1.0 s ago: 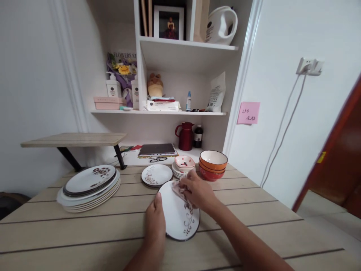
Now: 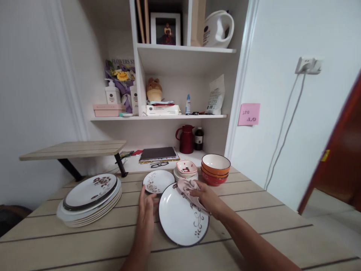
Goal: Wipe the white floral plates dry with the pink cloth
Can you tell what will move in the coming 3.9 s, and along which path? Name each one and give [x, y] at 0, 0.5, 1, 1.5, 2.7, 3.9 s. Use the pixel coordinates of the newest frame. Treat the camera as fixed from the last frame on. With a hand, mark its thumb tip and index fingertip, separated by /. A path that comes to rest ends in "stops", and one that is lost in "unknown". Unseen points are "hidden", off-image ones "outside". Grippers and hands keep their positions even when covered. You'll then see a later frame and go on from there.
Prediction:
white floral plate with dark rim: [183, 214] [200, 225] [191, 215] [180, 211] hidden [177, 210]
pink cloth: [190, 193] [199, 194] [206, 179] [208, 174] [162, 214] [182, 183]
left hand: [147, 195]/[143, 187] [184, 224]/[204, 219] [200, 247]/[201, 224] [175, 218]/[171, 210] unknown
right hand: [189, 193]/[185, 188] [198, 198]/[193, 197] [205, 174]/[201, 169] [209, 170]/[208, 165] [171, 220]/[158, 221] [190, 191]/[178, 183]

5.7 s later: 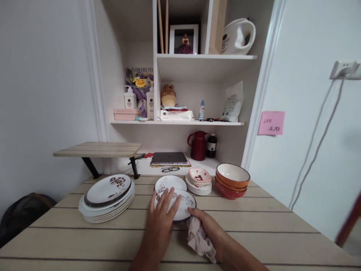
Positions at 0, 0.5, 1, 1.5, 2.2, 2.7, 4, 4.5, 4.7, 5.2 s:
white floral plate with dark rim: [177, 205] [177, 203] [176, 196] [175, 193] [172, 188] [171, 185] stops
white floral plate with dark rim: [108, 188] [108, 188] [108, 188] [108, 188] [108, 188] [108, 188] [107, 190] [109, 192] [117, 199] [190, 229]
pink cloth: hidden [199, 235] [199, 231] [199, 229] [197, 228] [195, 228] [192, 239] [192, 240] [193, 240] [222, 241]
left hand: [166, 216]/[182, 198] [166, 215]/[174, 196] [166, 207]/[166, 192] [158, 204]/[162, 194] [168, 212]/[175, 197] [167, 219]/[172, 196] [114, 202]/[119, 196] [118, 202]/[120, 201] [120, 211]/[126, 207] [177, 251]/[197, 243]

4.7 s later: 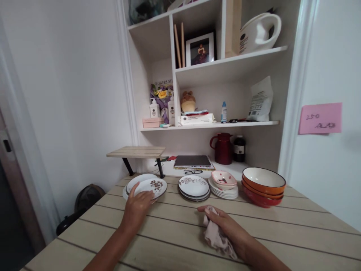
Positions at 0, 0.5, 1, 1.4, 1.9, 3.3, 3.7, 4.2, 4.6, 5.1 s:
white floral plate with dark rim: [149, 190] [213, 222] [208, 217] [216, 227] [214, 225] [214, 224] [217, 228] [224, 236] [223, 236] [206, 216]
pink cloth: [217, 235] [248, 241] [241, 236] [235, 202] [207, 209] [225, 223] [219, 212] [202, 214] [208, 205] [220, 219]
left hand: [153, 199]/[157, 197] [201, 238]/[219, 234] [188, 197]/[200, 199] [212, 224]/[212, 219] [212, 229]/[211, 212] [209, 217]/[210, 210] [212, 222]/[212, 211] [221, 241]/[221, 229] [217, 239]/[217, 221] [197, 205]/[207, 203]
right hand: [205, 209]/[200, 209] [219, 214]/[211, 211] [218, 208]/[212, 206] [228, 196]/[231, 190] [215, 238]/[200, 204] [229, 228]/[220, 218] [222, 215]/[214, 206] [212, 223]/[198, 216] [214, 215]/[205, 207] [233, 240]/[212, 213]

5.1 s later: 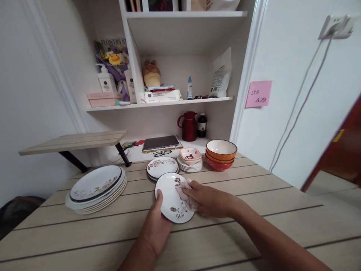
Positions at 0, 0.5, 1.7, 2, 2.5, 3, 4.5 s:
white floral plate with dark rim: [175, 198] [185, 207] stops
pink cloth: [187, 195] [172, 192] [197, 208] [174, 216] [188, 195] [175, 205] [194, 212]
left hand: [165, 190]/[175, 184] [165, 190]/[180, 186] [164, 190]/[182, 189] stops
right hand: [199, 210]/[181, 192] [178, 199]/[169, 190] [194, 214]/[189, 201] [173, 222]/[169, 206] [188, 198]/[183, 186] [187, 209]/[174, 195] [202, 214]/[193, 206]

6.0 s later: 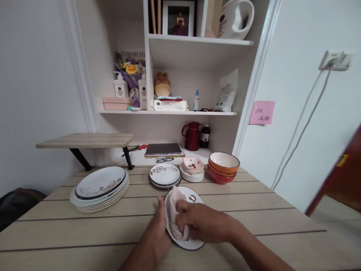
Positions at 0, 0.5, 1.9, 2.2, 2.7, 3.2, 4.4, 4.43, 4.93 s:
pink cloth: [177, 214] [170, 209] [188, 199] [194, 232] [190, 197] [174, 226] [179, 191] [178, 191] [185, 223]
left hand: [167, 195]/[188, 195] [165, 195]/[184, 196] [170, 197]/[180, 196] [169, 198]/[183, 196] [169, 197]/[181, 195] [168, 197]/[185, 196] [169, 195]/[184, 193] [169, 195]/[184, 193] [170, 196]/[188, 197]
right hand: [192, 237]/[184, 238] [178, 227]/[172, 224] [193, 202]/[185, 197] [198, 232]/[187, 228] [192, 194]/[183, 188] [180, 222]/[169, 215] [182, 202]/[174, 197] [181, 204]/[172, 199] [203, 246]/[195, 253]

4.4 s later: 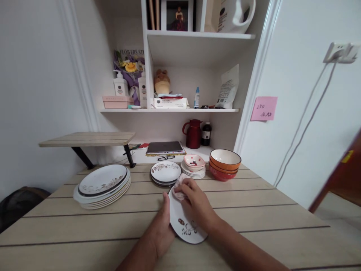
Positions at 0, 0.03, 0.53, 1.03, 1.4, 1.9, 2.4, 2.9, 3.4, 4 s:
pink cloth: [180, 187] [179, 188] [186, 219] [187, 188] [177, 193] [197, 219] [179, 190] [197, 204] [173, 200] [190, 193]
right hand: [183, 199]/[174, 194] [182, 201]/[173, 196] [204, 241]/[196, 247] [194, 197]/[184, 191] [186, 205]/[175, 203] [209, 238]/[196, 233] [186, 203]/[173, 197] [202, 214]/[191, 205] [183, 215]/[175, 209] [196, 199]/[190, 191]

